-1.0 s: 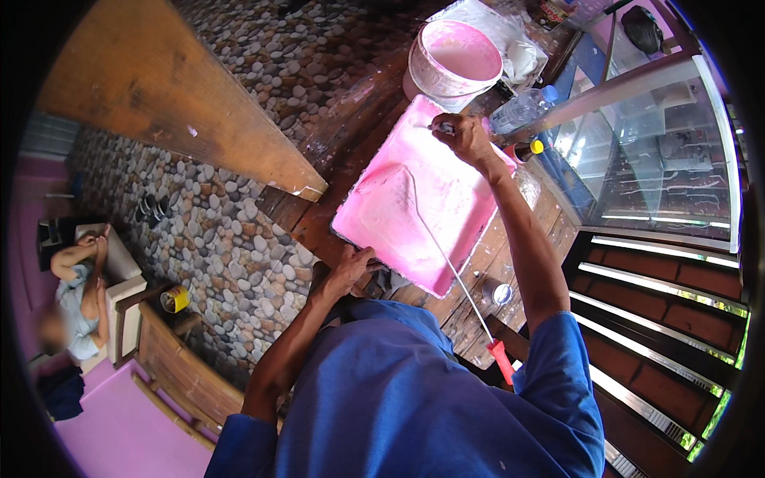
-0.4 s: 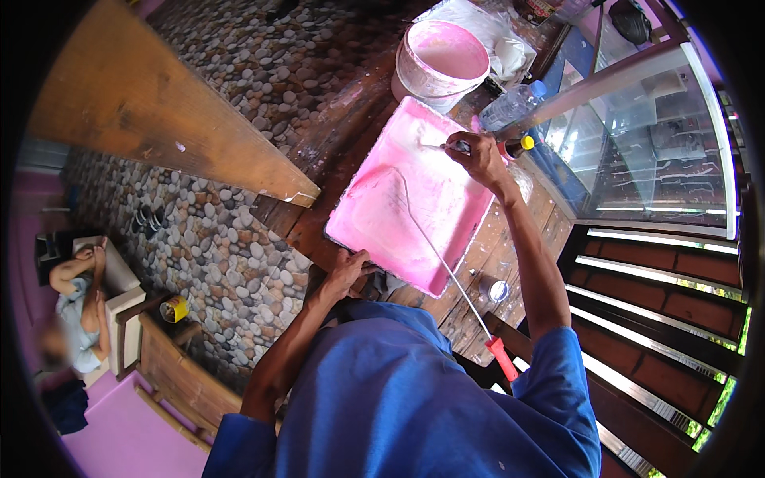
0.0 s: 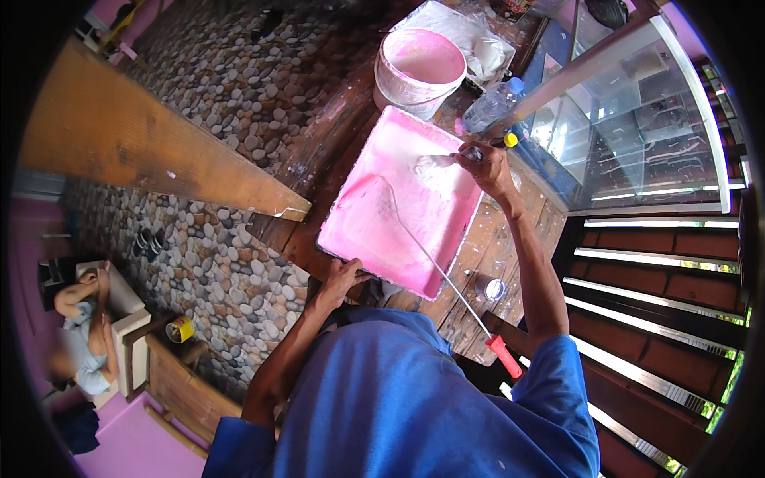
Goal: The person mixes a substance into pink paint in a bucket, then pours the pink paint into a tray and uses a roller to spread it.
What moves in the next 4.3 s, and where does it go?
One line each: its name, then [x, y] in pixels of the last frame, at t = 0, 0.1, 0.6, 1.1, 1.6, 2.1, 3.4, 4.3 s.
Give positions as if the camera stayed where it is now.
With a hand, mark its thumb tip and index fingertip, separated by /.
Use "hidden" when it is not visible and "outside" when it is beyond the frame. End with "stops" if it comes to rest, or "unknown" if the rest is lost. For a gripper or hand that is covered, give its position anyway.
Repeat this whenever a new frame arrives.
small paint brush: [457, 157] [466, 155] [467, 199] [447, 202] [477, 175] [470, 159] [421, 130] [404, 149]
right hand: [459, 158]/[462, 153] [464, 159]/[468, 154] [465, 204]/[465, 193] [449, 227]/[450, 211] [472, 176]/[476, 171] [463, 161]/[467, 154] [413, 138]/[416, 131] [411, 153]/[411, 147]

